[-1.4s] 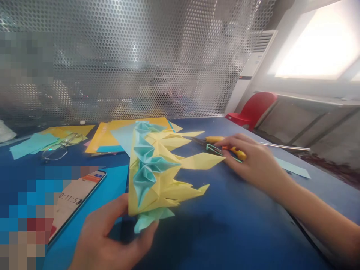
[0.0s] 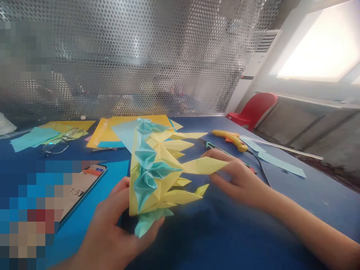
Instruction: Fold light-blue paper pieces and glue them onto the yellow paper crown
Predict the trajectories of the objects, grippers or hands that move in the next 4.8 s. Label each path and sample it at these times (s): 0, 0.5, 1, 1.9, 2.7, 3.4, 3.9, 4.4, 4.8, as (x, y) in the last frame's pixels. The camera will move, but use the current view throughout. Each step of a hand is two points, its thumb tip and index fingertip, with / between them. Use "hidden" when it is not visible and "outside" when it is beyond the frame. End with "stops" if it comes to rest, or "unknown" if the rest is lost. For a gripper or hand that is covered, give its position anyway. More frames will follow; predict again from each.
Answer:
yellow paper crown with light-blue flowers: (161, 170) (162, 171) (162, 174) (166, 174) (168, 175) (168, 175) (164, 172) (165, 172) (167, 176)
green and black utility knife: (225, 154) (225, 154) (225, 154) (225, 154) (225, 154) (225, 154) (225, 154) (228, 155) (233, 146)
left hand: (158, 211)/(159, 206) (158, 213)/(161, 214) (160, 219)/(160, 223) (159, 216)/(159, 220) (157, 218)/(156, 223) (157, 221)/(152, 226) (158, 216)/(161, 213) (160, 216)/(167, 201) (156, 220)/(164, 214)
right hand: (208, 173)/(196, 175) (195, 230)/(173, 212) (172, 222)/(169, 212) (182, 213)/(177, 209) (181, 214)/(176, 211) (183, 217)/(176, 213) (203, 201)/(198, 183) (222, 155)/(229, 156) (233, 146)/(234, 143)

